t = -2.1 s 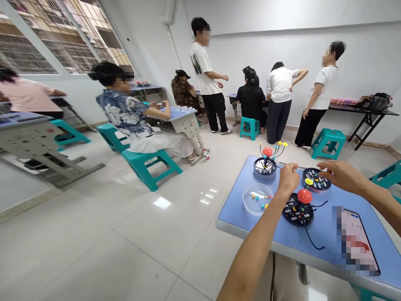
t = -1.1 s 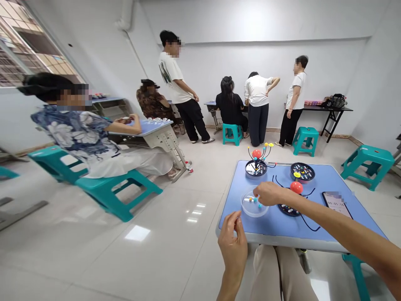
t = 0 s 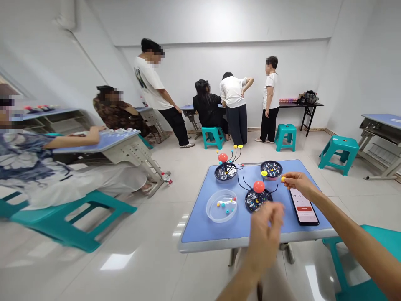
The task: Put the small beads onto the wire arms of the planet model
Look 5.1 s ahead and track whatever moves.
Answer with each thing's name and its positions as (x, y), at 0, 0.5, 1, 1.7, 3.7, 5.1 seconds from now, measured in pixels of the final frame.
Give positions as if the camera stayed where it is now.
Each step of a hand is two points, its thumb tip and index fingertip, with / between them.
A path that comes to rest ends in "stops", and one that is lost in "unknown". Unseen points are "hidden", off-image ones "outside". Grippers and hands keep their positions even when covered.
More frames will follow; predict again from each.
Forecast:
large yellow bead: (283, 179) (280, 180) (279, 181) (278, 184) stops
teal ringed bead: (227, 212) (227, 212) (227, 212) (227, 212) hidden (272, 220)
left hand: (287, 210)/(292, 214) (282, 190)/(285, 192) (276, 186)/(280, 188) (278, 185)/(278, 188) (249, 262)/(258, 259) (271, 227)/(276, 226)
right hand: (282, 179)/(281, 179) (278, 180)/(278, 180) (278, 182)/(277, 180) (279, 184)/(273, 187) (214, 213)/(215, 220) (273, 222)/(271, 219)

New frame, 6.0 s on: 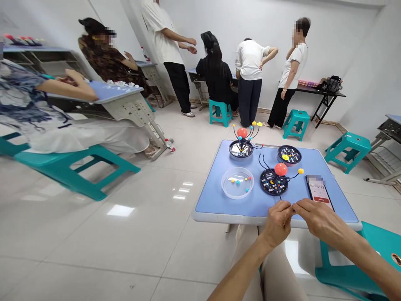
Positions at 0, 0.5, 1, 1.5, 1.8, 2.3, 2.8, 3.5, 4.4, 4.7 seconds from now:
small blue bead: (247, 190) (247, 190) (247, 190) (248, 193) (250, 195) (254, 203) (277, 173) (269, 173) hidden hidden
left hand: (292, 210)/(299, 215) (292, 210)/(296, 214) (283, 217)/(285, 208) (235, 199)/(237, 195) (236, 198)/(236, 192) (249, 218)/(248, 208) (266, 189)/(263, 179) (266, 180)/(271, 175) (265, 182)/(272, 184) (264, 182)/(272, 185)
right hand: (310, 211)/(297, 217) (298, 206)/(293, 212) (291, 207)/(284, 206) unknown

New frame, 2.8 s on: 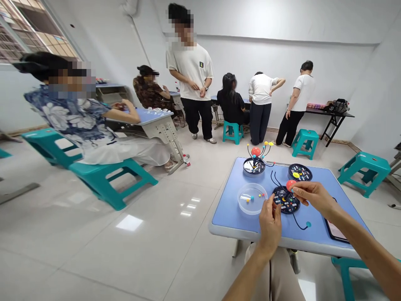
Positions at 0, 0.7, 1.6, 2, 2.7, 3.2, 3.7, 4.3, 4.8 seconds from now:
small blue bead: (289, 189) (282, 189) hidden hidden hidden hidden (283, 197) stops
light blue bead: (252, 199) (252, 199) (252, 199) (252, 199) (252, 199) (250, 192) (264, 179) (278, 167) (275, 167)
left hand: (278, 204)/(276, 195) (279, 196)/(283, 192) (278, 198)/(285, 201) (277, 198)/(284, 201) (262, 223)/(265, 214) (233, 213)/(236, 205) (269, 179)/(268, 172) (273, 174)/(276, 172) (273, 172)/(278, 175)
right hand: (293, 188)/(290, 193) (281, 189)/(280, 190) (289, 196)/(283, 203) (289, 196)/(284, 201) (258, 193)/(258, 197) (247, 194)/(244, 193) (279, 163)/(280, 165) (277, 168)/(275, 168) (274, 168)/(273, 170)

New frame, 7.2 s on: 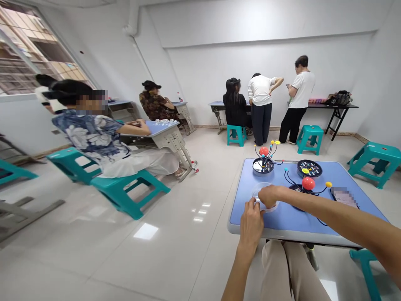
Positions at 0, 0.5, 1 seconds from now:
small yellow bead: (278, 195) (288, 180) (300, 162)
left hand: (259, 210)/(262, 205) (263, 208)/(260, 196) (278, 171)/(280, 170)
right hand: (270, 209)/(269, 206) (265, 194)/(266, 195) (301, 162)/(296, 165)

